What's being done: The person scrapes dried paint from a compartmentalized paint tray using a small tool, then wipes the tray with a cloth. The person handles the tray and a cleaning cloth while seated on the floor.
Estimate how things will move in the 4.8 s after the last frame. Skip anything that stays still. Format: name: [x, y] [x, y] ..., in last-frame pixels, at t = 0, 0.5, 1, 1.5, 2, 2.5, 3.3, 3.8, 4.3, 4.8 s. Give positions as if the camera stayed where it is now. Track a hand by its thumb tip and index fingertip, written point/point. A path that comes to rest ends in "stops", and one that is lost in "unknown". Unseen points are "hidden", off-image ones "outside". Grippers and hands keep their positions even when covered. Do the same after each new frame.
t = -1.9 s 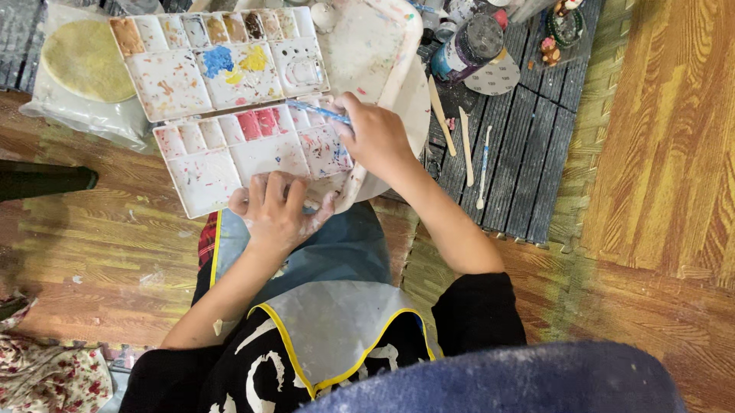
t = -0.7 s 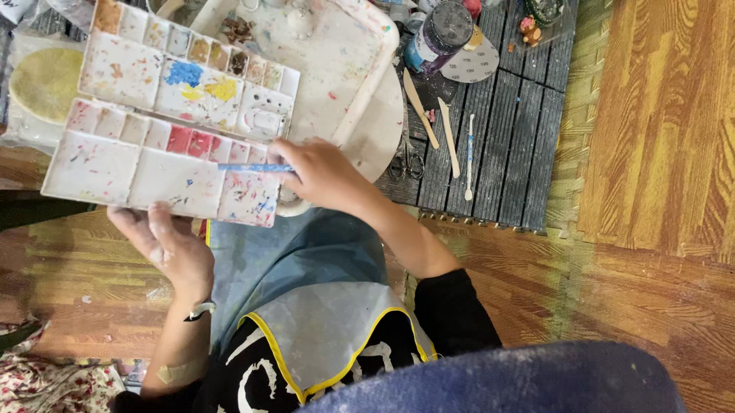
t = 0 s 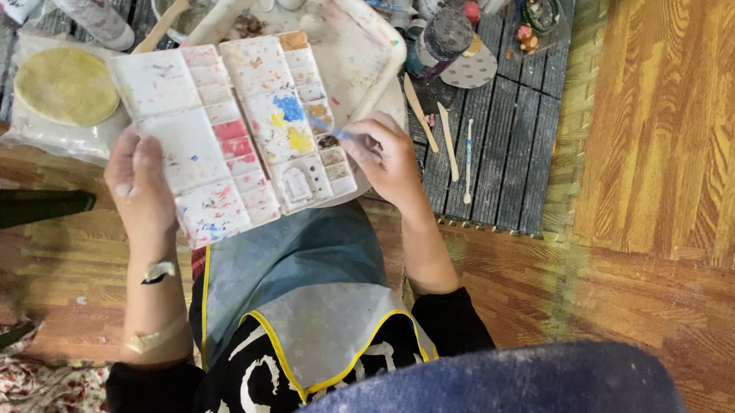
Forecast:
white folding paint palette: [238, 135] [251, 116] [244, 118] [247, 118] [255, 121] [264, 121] [269, 122] [266, 124] [270, 124] [271, 121]
blue paintbrush: [333, 131] [329, 84] [334, 56] stops
left hand: [150, 139]/[160, 133] [170, 185]/[169, 178] [212, 200]/[221, 187] [210, 198]/[225, 189] [212, 198]/[224, 188] [218, 199]/[225, 184] [218, 201]/[230, 190] [216, 202]/[229, 189] [217, 201]/[231, 189] [215, 198]/[225, 185]
right hand: [346, 144]/[349, 132] [347, 94]/[354, 80] [261, 201]/[253, 198] [249, 202]/[246, 194] [257, 201]/[238, 199] [263, 206]/[249, 202] [272, 210]/[255, 191] [273, 202]/[255, 206] [276, 202]/[268, 197] [288, 171]/[285, 167]

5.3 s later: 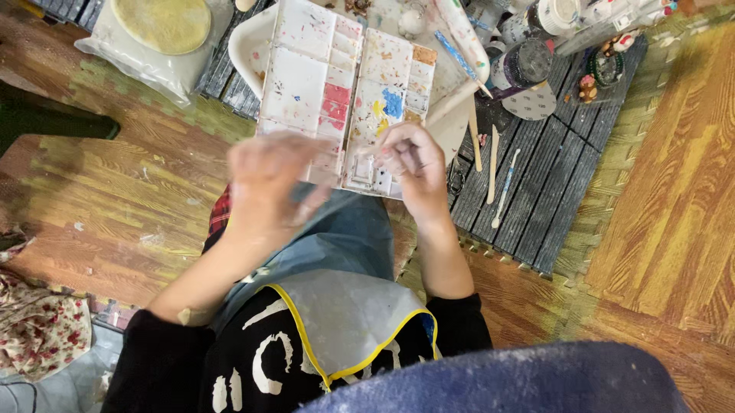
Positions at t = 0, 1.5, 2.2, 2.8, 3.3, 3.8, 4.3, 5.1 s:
white folding paint palette: [348, 101] [348, 101] [348, 101] [348, 101] [364, 116] [360, 121] [360, 118] [350, 117]
left hand: [327, 181]/[325, 144] [371, 187]/[375, 161] [372, 185]/[373, 174] [368, 179]/[367, 177] [248, 67]/[246, 62] [257, 83]/[259, 68] [258, 77]/[254, 72] [259, 91]/[263, 84]
right hand: [384, 154]/[388, 148] [453, 172]/[431, 155] [432, 185]/[421, 168] [432, 185]/[417, 166] [395, 160]/[398, 155] [379, 189]/[365, 182] [372, 187]/[365, 181] [434, 171]/[426, 174]

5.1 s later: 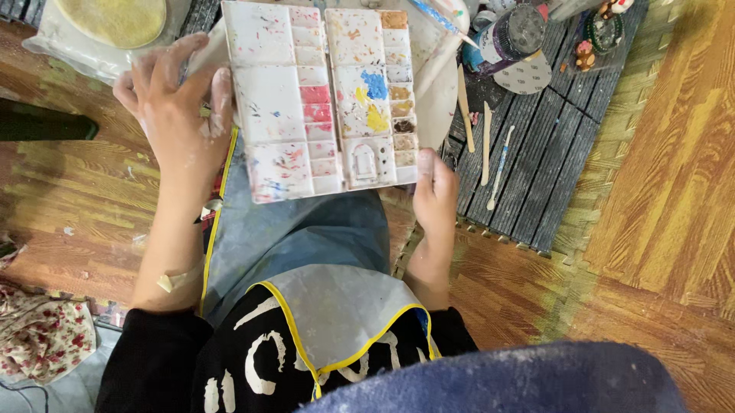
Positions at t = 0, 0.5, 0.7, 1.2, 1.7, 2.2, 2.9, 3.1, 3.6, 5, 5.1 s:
white folding paint palette: [327, 101] [325, 76] [320, 73] [313, 72] [311, 70] [309, 73] [311, 72] [313, 73] [315, 73] [305, 68] [307, 69]
left hand: [218, 84]/[222, 75] [222, 95]/[204, 49] [223, 92]/[206, 44] [214, 94]/[193, 52] [212, 91]/[191, 50] [206, 89]/[187, 54] [208, 91]/[187, 54] [210, 90]/[193, 54] [213, 88]/[194, 56] [209, 84]/[189, 50] [209, 85]/[191, 50]
right hand: [423, 153]/[415, 156] [427, 149]/[416, 149] [423, 143]/[413, 149] [428, 144]/[409, 146] [416, 141]/[424, 131] [410, 156]/[423, 148] [368, 161]/[379, 152] [369, 158]/[378, 151] [371, 161]/[380, 156] [366, 153]/[375, 154] [364, 155]/[373, 152]

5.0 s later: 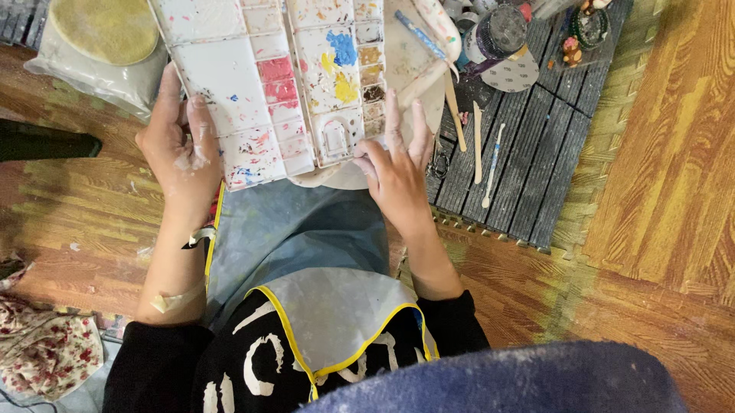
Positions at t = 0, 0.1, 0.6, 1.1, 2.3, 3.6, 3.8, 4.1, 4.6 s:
white folding paint palette: [292, 78] [294, 78] [291, 76] [294, 74] [208, 44] [234, 94] [231, 98] [250, 104] [249, 109]
left hand: [198, 98]/[177, 67] [198, 99]/[179, 66] [193, 99]/[172, 66] [196, 96]/[173, 59] [123, 106]/[91, 73] [194, 158]/[168, 126] [195, 158]/[170, 128] [208, 161]/[183, 129] [212, 170]/[185, 140]
right hand: [358, 158]/[367, 159] [356, 160]/[364, 156] [358, 155]/[363, 145] [359, 154]/[369, 150] [377, 115]/[388, 111] [211, 112]/[142, 64] [231, 123]/[159, 97] [212, 90]/[168, 57] [201, 87]/[200, 76]

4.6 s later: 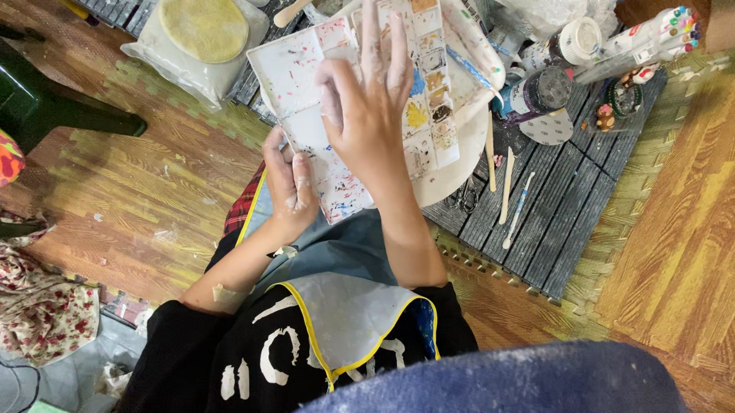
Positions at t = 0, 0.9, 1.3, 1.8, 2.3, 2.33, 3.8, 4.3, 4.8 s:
white folding paint palette: [356, 109] [219, 38] [119, 48] [96, 26] outside outside outside stops
paint-stained white plastic tray: [393, 78] [393, 78] [393, 78] [393, 78] [393, 78] [393, 78] [391, 86] [342, 36] [340, 51]
gray clay figure: [465, 50] [465, 50] [465, 50] [465, 50] [465, 50] [465, 50] [475, 7] [519, 122] [509, 139]
left hand: [296, 156]/[281, 125] [162, 112]/[145, 78] [72, 141]/[43, 116] [69, 113]/[51, 93] outside outside [291, 105]/[295, 79] [225, 96]/[219, 59] [221, 107]/[217, 71]
right hand: [325, 83]/[329, 74] [432, 139]/[434, 130] [394, 151]/[407, 155] [403, 154]/[409, 150] [400, 156]/[406, 154] [400, 156]/[406, 153] [437, 34]/outside [466, 133]/[505, 114] [513, 126]/[524, 118]

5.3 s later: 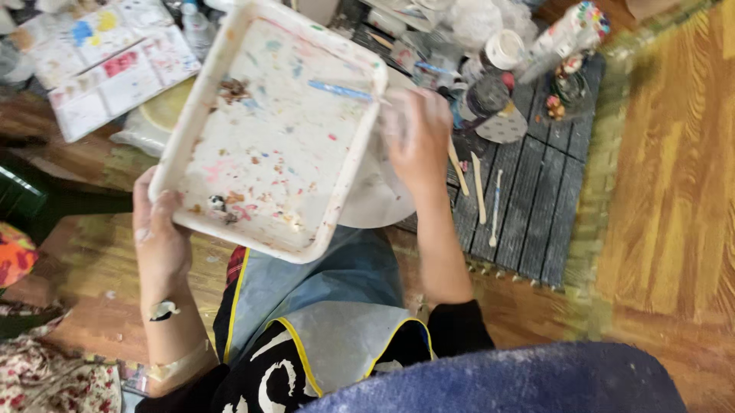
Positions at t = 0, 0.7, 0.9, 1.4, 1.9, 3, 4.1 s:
blue paintbrush: [345, 92] [341, 117] hidden hidden hidden [331, 101] [331, 101]
paint-stained white plastic tray: [273, 132] [213, 159] [229, 148] [356, 69] [414, 43] [465, 104] [463, 144]
left hand: [171, 194]/[166, 166] [110, 225]/[108, 204] [103, 206]/[118, 187] [210, 189]/[211, 158] [316, 166]/[273, 122] [328, 192]/[321, 163] [383, 193]/[385, 181]
right hand: [389, 114]/[395, 97] [351, 87]/[345, 71] [347, 89]/[338, 75] [483, 60]/[479, 46] [528, 83]/[529, 67] [539, 185]/[543, 170] [538, 220]/[538, 206]

